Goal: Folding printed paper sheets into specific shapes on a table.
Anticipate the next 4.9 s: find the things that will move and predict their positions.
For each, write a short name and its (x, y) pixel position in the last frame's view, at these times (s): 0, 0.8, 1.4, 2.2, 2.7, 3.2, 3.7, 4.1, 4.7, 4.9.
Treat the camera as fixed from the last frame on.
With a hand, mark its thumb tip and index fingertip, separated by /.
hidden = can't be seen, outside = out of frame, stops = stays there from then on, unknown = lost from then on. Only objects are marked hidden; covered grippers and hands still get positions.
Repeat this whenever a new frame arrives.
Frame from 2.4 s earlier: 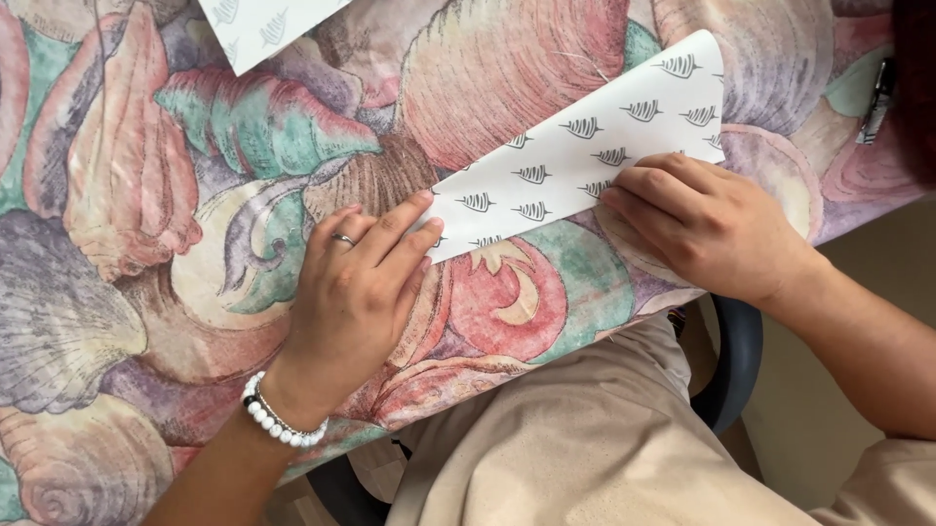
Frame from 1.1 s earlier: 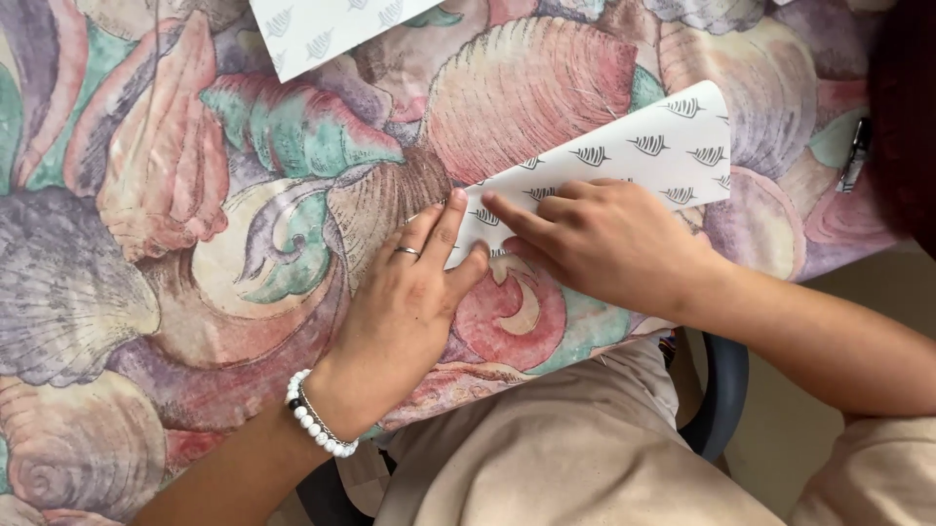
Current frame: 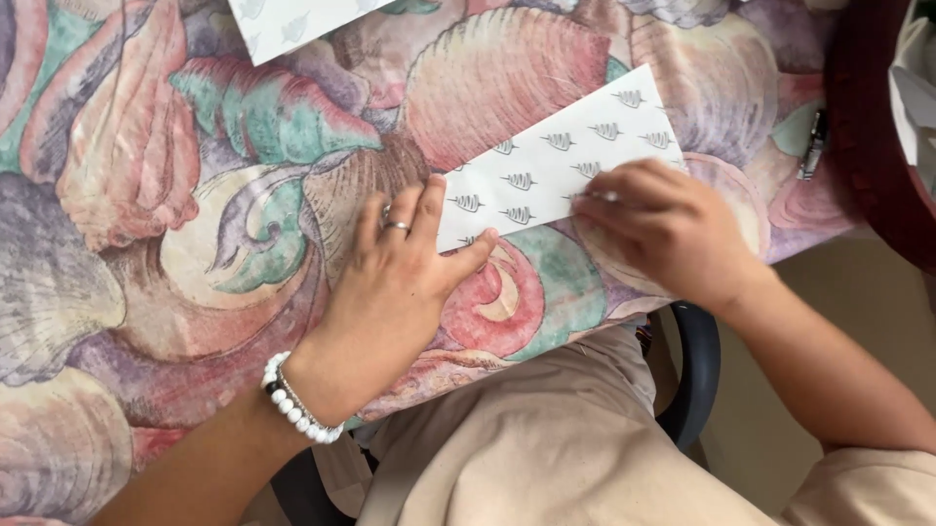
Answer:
folded leaf-print paper: (548, 168) (557, 162) (549, 150) (544, 172) (544, 168) (538, 169) (576, 171) (596, 149) outside outside
left hand: (409, 266)/(492, 232) (404, 272)/(491, 240) (428, 264)/(502, 226) (448, 252)/(514, 235) (468, 238)/(496, 213) (465, 244)/(492, 214) (526, 195)/(510, 151) (556, 138)/(533, 144) outside outside
right hand: (577, 229)/(572, 216) (629, 205)/(615, 196) (490, 217)/(471, 160) (579, 233)/(573, 213) (613, 219)/(602, 205) (535, 174)/(520, 138) (665, 125)/(675, 77) (716, 142)/(755, 83) outside outside

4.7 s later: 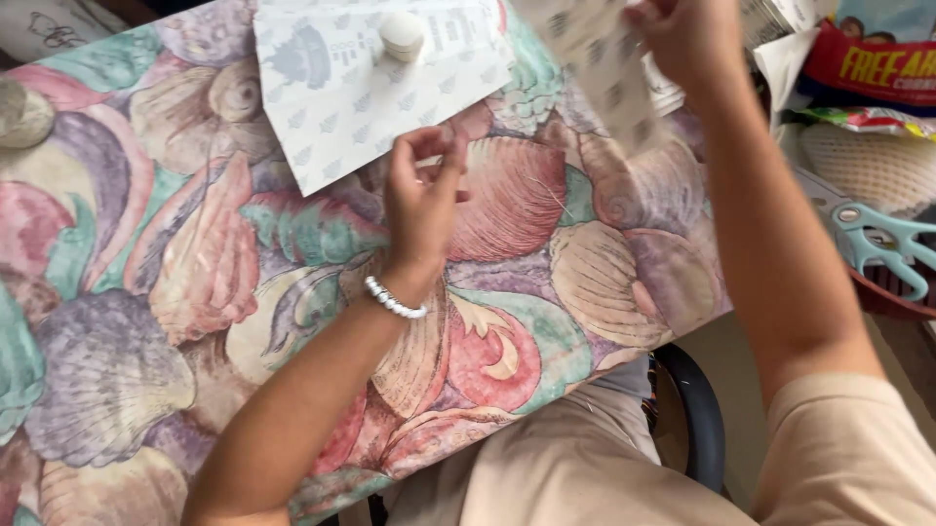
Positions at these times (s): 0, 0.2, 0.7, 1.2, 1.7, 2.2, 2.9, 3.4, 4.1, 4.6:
folded leaf-print paper: (600, 61) (600, 14) (648, 30) stops
printed paper sheet with gray logo: (380, 80) (380, 80) (354, 58) (354, 74) (363, 74) (363, 65) (375, 53) (355, 118) (321, 189) (363, 202)
small white bottle: (402, 37) (402, 37) (402, 37) (402, 37) (402, 37) (402, 37) (402, 37) (396, 69) (397, 36) (397, 36)
left hand: (463, 136)/(440, 131) (325, 142)/(296, 125) (217, 131)/(209, 123) (334, 157)/(348, 153) (322, 143)/(317, 99) (359, 150)/(335, 141) (358, 141)/(355, 113) (273, 119)/(274, 118) (208, 221)/(198, 194) (246, 207)/(237, 194)
right hand: (631, 10)/(643, 8) outside (370, 137)/(376, 142) (379, 109)/(361, 75) (383, 106)/(373, 44) (376, 100)/(371, 64) (379, 78)/(365, 48) (365, 93)/(371, 48) (444, 153)/(440, 65) (467, 164)/(474, 117)

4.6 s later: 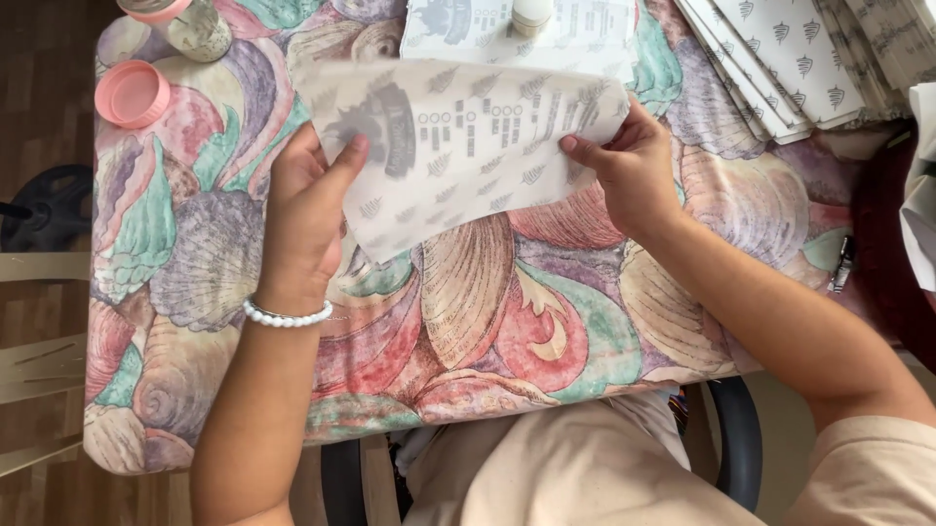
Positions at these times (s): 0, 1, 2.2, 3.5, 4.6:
printed paper sheet with gray logo: (468, 146) (482, 115) (440, 135) (428, 127) (522, 297)
left hand: (365, 137)/(361, 125) (377, 149)/(387, 142) (327, 149)/(328, 141) (337, 160)/(335, 150) (412, 233)/(412, 196)
right hand: (562, 147)/(580, 105) (539, 144)/(563, 115) (541, 157)/(557, 131) (459, 60)/(458, 54) (508, 211)/(510, 213)

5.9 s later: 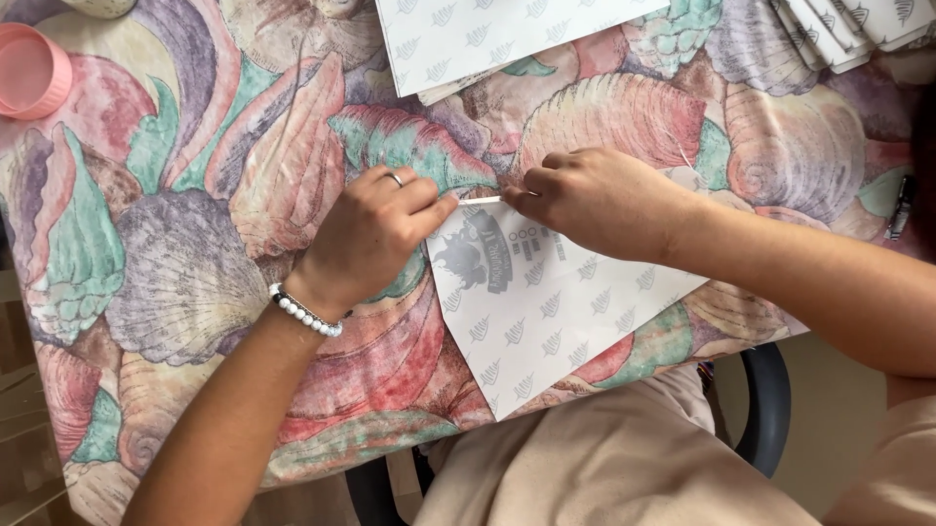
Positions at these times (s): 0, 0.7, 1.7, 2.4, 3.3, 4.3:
printed paper sheet with gray logo: (548, 285) (547, 273) (568, 276) (561, 280) (576, 277) (578, 275)
left hand: (445, 202)/(451, 207) (442, 206)/(448, 206) (463, 237)/(498, 192) (458, 240)/(505, 195) (496, 243)/(544, 189) (535, 241)/(561, 190)
right hand: (538, 202)/(537, 205) (530, 207)/(504, 201) (638, 178)/(587, 187) (613, 196)/(551, 192) (651, 191)/(617, 179) (654, 202)/(627, 185)

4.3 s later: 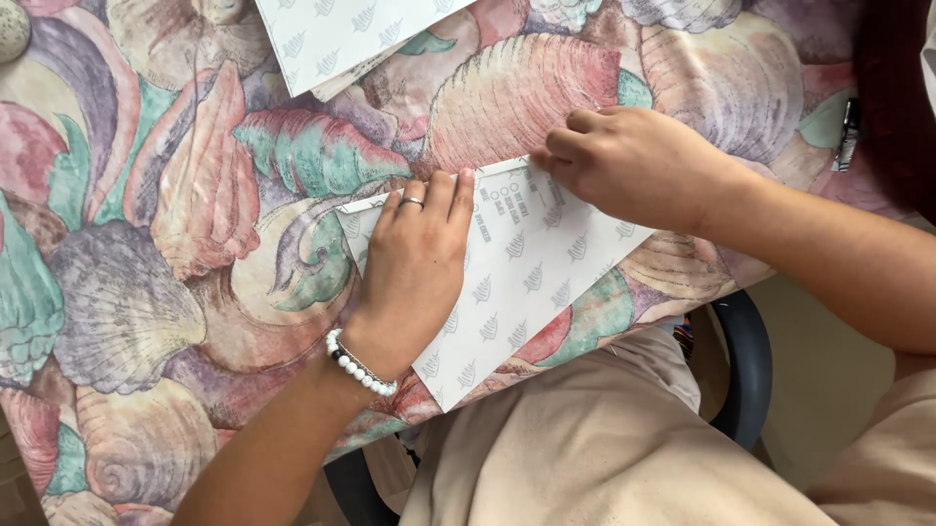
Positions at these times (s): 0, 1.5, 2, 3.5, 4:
printed paper sheet with gray logo: (500, 256) (506, 254) (500, 258) (487, 262) (481, 261)
left hand: (447, 227)/(466, 170) (461, 218)/(507, 163) (466, 226)/(504, 164) (445, 234)/(442, 174) (449, 241)/(446, 180)
right hand: (569, 168)/(540, 155) (588, 170)/(583, 151) (530, 195)/(516, 155) (526, 201)/(495, 163) (524, 191)/(483, 153)

